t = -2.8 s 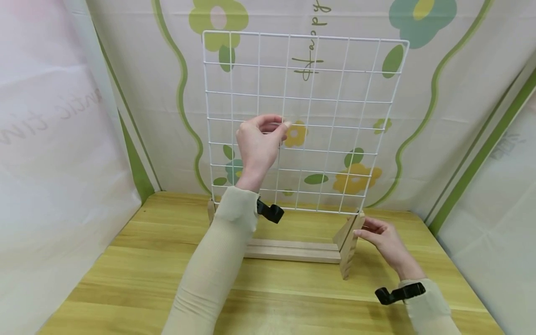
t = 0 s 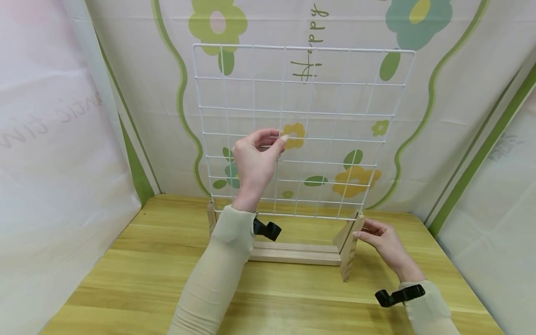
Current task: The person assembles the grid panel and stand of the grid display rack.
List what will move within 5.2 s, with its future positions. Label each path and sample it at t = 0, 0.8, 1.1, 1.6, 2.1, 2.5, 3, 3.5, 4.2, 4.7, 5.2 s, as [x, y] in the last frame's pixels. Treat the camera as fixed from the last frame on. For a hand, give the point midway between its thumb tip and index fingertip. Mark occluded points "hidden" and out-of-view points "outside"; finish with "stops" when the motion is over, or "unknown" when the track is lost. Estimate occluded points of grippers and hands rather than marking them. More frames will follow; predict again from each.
white wire grid panel: [292, 148] [291, 152] [289, 155] [289, 161] [288, 164] [288, 166] [288, 171] [287, 175] [289, 185] stops
left hand: [284, 134] [283, 139] [282, 142] [281, 148] [280, 151] [280, 154] [281, 159] [280, 165] [282, 176] stops

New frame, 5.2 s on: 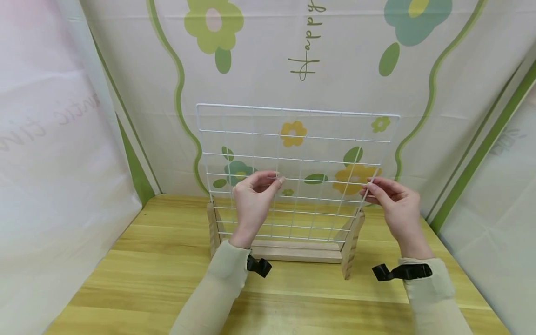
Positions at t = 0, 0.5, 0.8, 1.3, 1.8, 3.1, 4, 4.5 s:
white wire grid panel: [286, 187] [288, 188] [286, 190] [287, 191] [285, 193] [283, 202] stops
left hand: [281, 177] [269, 178] [221, 174] [193, 166] [200, 159] [203, 171] stops
right hand: [372, 184] [372, 185] [371, 185] [371, 186] [369, 187] [365, 198] stops

